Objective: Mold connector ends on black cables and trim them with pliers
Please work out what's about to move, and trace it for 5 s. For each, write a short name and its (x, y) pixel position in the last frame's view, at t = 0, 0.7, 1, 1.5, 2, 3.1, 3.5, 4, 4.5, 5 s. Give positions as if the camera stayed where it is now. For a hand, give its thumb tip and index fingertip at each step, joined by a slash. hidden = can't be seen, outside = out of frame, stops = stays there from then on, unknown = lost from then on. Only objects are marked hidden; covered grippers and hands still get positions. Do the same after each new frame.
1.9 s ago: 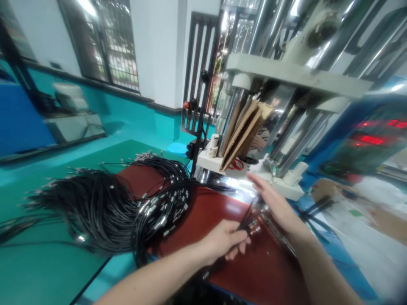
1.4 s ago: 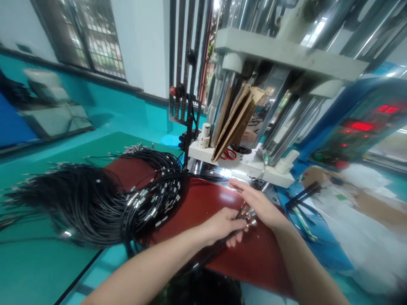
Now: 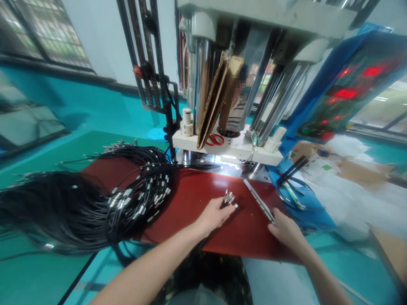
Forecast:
bunch of black cables with connectors: (219, 209) (227, 224) (227, 224) (221, 217) (227, 218) (224, 218) (222, 218) (221, 218) stops
metal connector holder bar: (260, 202) (238, 207) (235, 205) (241, 208) (238, 205) (238, 204) (236, 205) (234, 204) (237, 208) (232, 205)
left hand: (237, 206)/(229, 210) (241, 228)/(239, 234) (240, 229)/(241, 239) (236, 212)/(233, 216) (239, 224)/(236, 227) (239, 214)/(231, 218) (236, 214)/(229, 219) (234, 211)/(230, 218) (234, 208)/(226, 213) (234, 210)/(228, 214)
right hand: (273, 224)/(270, 220) (243, 214)/(236, 208) (241, 215)/(234, 208) (246, 215)/(242, 206) (245, 215)/(240, 205) (244, 216)/(240, 206) (241, 215)/(237, 205) (239, 216)/(237, 206) (242, 217)/(240, 206) (237, 217)/(235, 206)

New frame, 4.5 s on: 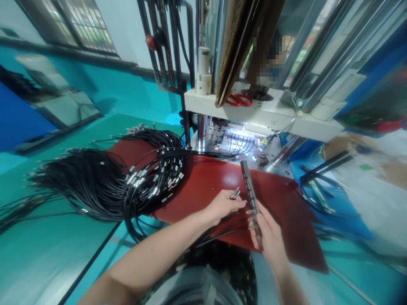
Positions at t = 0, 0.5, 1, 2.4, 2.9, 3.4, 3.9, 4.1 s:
bunch of black cables with connectors: (230, 210) (231, 209) (229, 210) (225, 210) (224, 210) (221, 211) stops
left hand: (248, 203)/(240, 207) (248, 204)/(241, 208) (240, 192)/(234, 196) (231, 178)/(236, 190) (238, 186)/(231, 192) (240, 192)/(232, 197) (239, 187)/(232, 186) (230, 181)/(225, 187)

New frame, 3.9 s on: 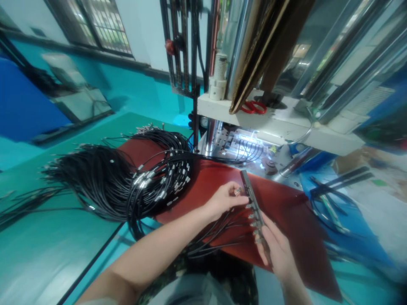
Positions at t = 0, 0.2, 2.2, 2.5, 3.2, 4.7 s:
metal connector holder bar: (256, 213) (254, 213) (245, 216) stops
bunch of black cables with connectors: (238, 161) (238, 161) (232, 160) (234, 160) (245, 170) (249, 231)
left hand: (249, 197)/(241, 195) (239, 190)/(233, 196) (232, 165)/(232, 166) (231, 165)/(232, 166) (251, 187)/(241, 184) (265, 233)/(261, 239)

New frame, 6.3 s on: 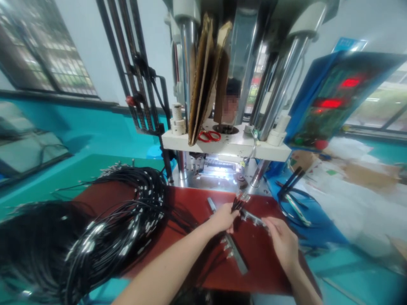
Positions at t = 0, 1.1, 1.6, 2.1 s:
metal connector holder bar: (229, 239) (232, 232) (244, 221) (246, 228)
bunch of black cables with connectors: (233, 210) (201, 222) outside (66, 244)
left hand: (239, 213)/(240, 215) (218, 211)/(214, 219) (105, 222)/(110, 218) (96, 241)/(104, 255)
right hand: (268, 222)/(265, 222) (241, 259)/(234, 240) (270, 243)/(259, 235) (269, 245)/(258, 234)

